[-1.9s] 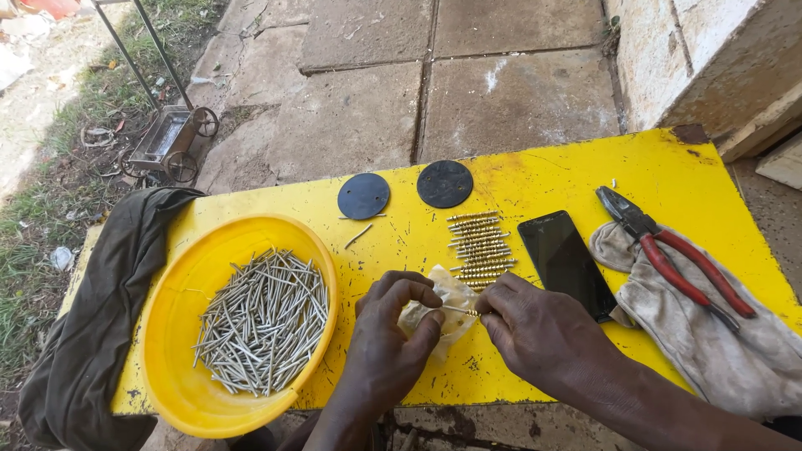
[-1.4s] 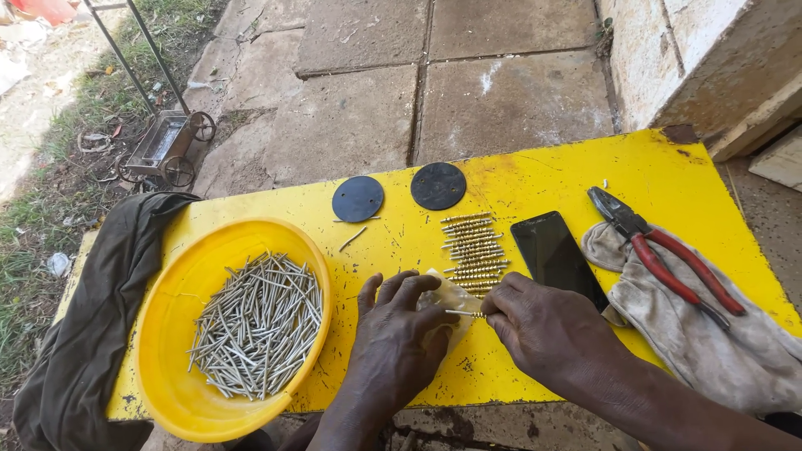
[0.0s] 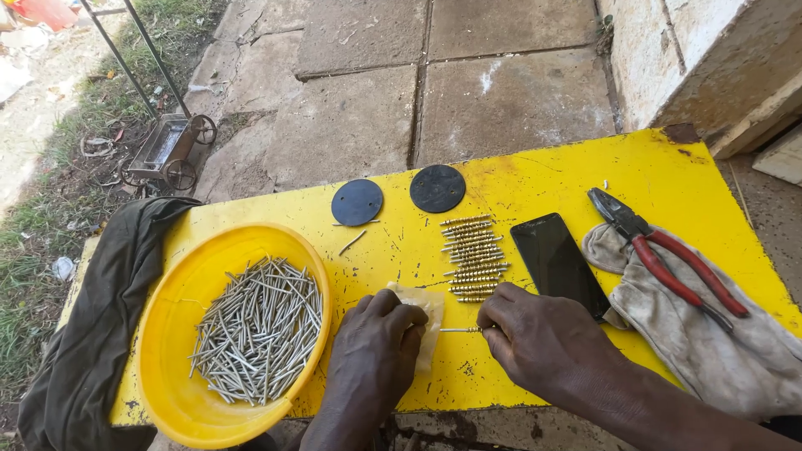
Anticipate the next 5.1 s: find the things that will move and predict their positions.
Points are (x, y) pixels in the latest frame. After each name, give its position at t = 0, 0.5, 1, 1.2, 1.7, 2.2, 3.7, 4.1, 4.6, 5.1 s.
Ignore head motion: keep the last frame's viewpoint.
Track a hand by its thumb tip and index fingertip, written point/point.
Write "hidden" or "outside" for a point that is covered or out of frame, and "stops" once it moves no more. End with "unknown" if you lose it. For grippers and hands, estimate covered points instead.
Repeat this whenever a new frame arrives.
left hand: (423, 323)/(424, 320) (434, 320)/(436, 313) (433, 321)/(436, 313) (438, 324)/(440, 317) (414, 345)/(424, 343) (413, 339)/(419, 335) (410, 332)/(410, 332) (409, 337)/(412, 335) (416, 338)/(424, 340) (418, 337)/(424, 336)
right hand: (484, 332)/(481, 325) (478, 324)/(478, 319) (478, 325)/(478, 320) (476, 328)/(475, 321) (470, 330)/(471, 323) (468, 338)/(471, 334) (477, 341)/(479, 340) stops

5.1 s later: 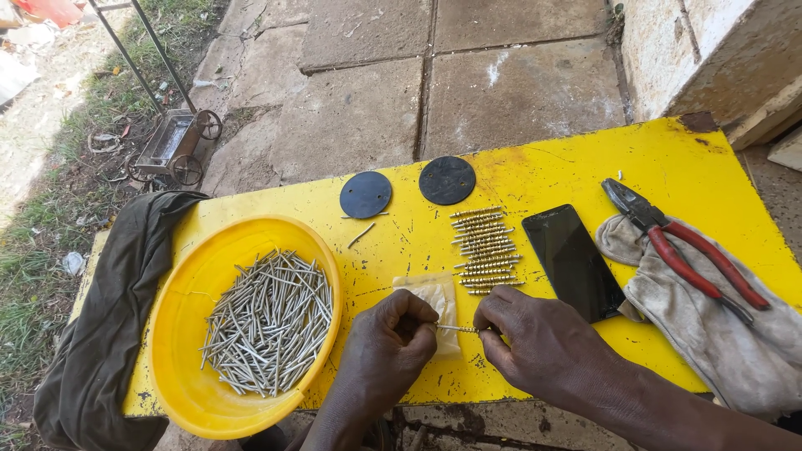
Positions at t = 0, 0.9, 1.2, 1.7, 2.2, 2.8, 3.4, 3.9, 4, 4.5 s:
metal pin threaded with gold beads: (460, 328) (461, 319) (462, 320) (462, 321) (463, 319) (466, 317) (462, 309) stops
left hand: (428, 328)/(434, 327) (426, 314)/(426, 314) (428, 326)/(431, 312) (443, 332)/(444, 318) (436, 315)/(428, 322) (426, 312)/(433, 284) (442, 307)/(446, 295) (444, 311)/(453, 301) (452, 316)/(457, 293) (447, 329)/(428, 315)
right hand: (482, 334)/(485, 334) (479, 327)/(479, 324) (480, 328)/(481, 324) (483, 329)/(483, 326) (482, 327)/(482, 322) (487, 324)/(486, 322) (484, 318)/(485, 314) stops

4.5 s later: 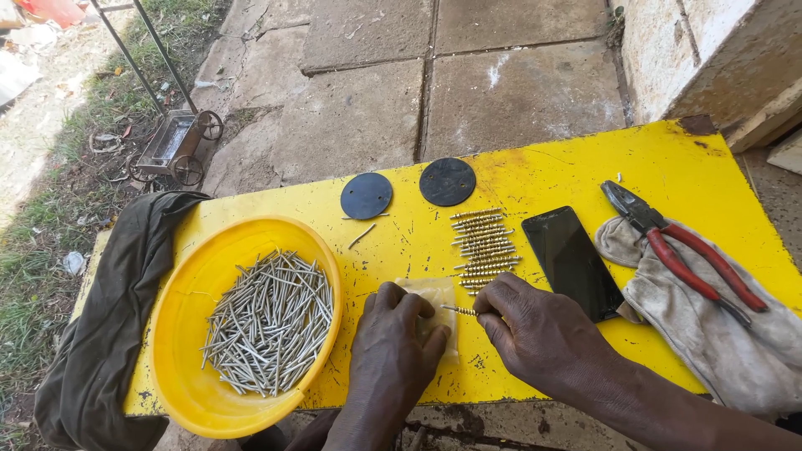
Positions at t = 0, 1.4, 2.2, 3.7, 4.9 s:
metal pin threaded with gold beads: (461, 309) (446, 368) (474, 308) (467, 315) (469, 318)
small clear plastic bag of beads: (430, 313) (432, 293) (444, 291) (442, 295) (436, 294)
left hand: (447, 330)/(428, 316) (427, 317)/(429, 312) (434, 327)/(447, 314) (445, 312)/(444, 315) (435, 320)/(444, 306)
right hand: (481, 319)/(481, 313) (462, 367)/(461, 359) (498, 317)/(503, 319) (488, 322)/(488, 317) (487, 325)/(489, 319)

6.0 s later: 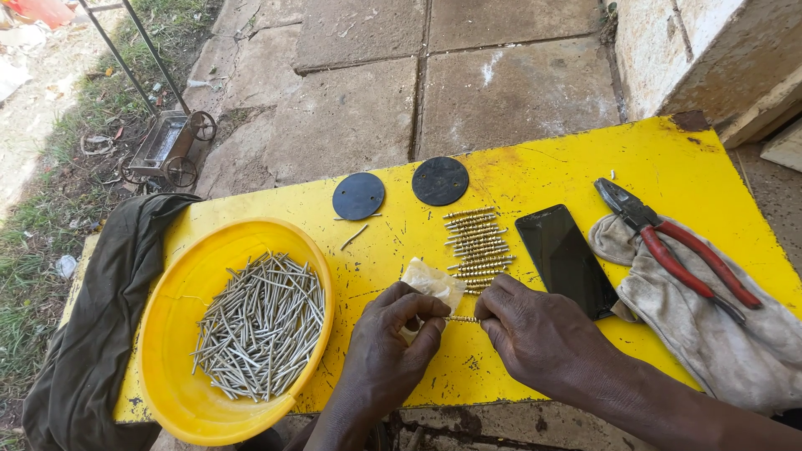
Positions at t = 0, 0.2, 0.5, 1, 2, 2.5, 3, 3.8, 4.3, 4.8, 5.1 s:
metal pin threaded with gold beads: (461, 318) (457, 318) (458, 313) (458, 308) (461, 321) (461, 324) (471, 311) (486, 316) (463, 330) stops
left hand: (441, 320)/(447, 315) (439, 316)/(443, 311) (435, 310)/(442, 306) (437, 323)/(432, 299) (429, 316)/(438, 305) (435, 314)/(439, 306) (439, 310)/(447, 305) (460, 307)/(468, 308) (439, 323)/(446, 321) (411, 312)/(420, 288) (429, 321)/(425, 300)
right hand: (482, 323)/(484, 322) (474, 324)/(474, 323) (478, 321)/(481, 318) (484, 317)/(484, 315) (485, 327)/(487, 327) (485, 331)/(487, 328) (495, 320)/(495, 313) (510, 329)/(510, 328) (486, 338)/(488, 339) stops

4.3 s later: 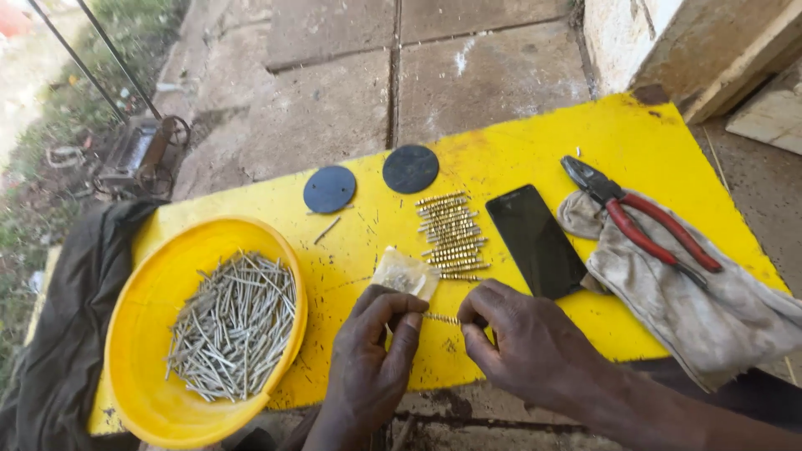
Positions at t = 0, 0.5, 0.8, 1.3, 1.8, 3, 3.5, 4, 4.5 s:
small clear plastic bag of beads: (402, 281) (402, 281) (406, 285) (413, 284) (408, 287) (392, 288) stops
left hand: (416, 312)/(424, 310) (387, 302)/(396, 278) (408, 311)/(404, 290) (401, 300)/(408, 301) (407, 309)/(411, 286) (403, 312)/(401, 306) (402, 307)/(400, 304) (393, 312)/(397, 297) (385, 312)/(404, 308)

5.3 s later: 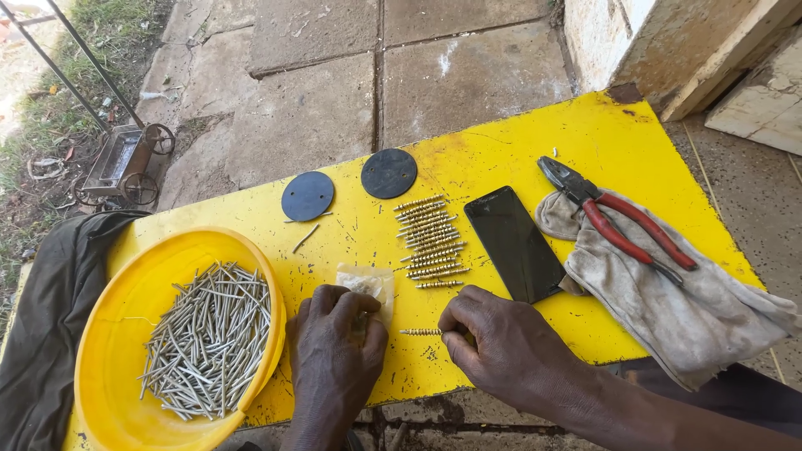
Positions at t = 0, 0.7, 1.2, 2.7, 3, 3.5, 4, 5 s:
metal pin threaded with gold beads: (421, 332) (421, 331) (421, 322) (427, 322) (423, 320) (420, 323) (420, 323) (420, 315)
left hand: (378, 319)/(377, 310) (378, 312)/(378, 303) (395, 318)/(402, 310) (408, 331)/(412, 323) (360, 306)/(366, 294) (370, 322)/(376, 306) (376, 324)/(379, 311) (388, 316)/(399, 312)
right hand: (445, 333)/(446, 333) (445, 333)/(443, 334) (442, 330)/(439, 323) (447, 324)/(446, 320) (449, 322)/(447, 317) (449, 324)/(446, 319) (450, 324)/(448, 322) (445, 320)/(443, 311)

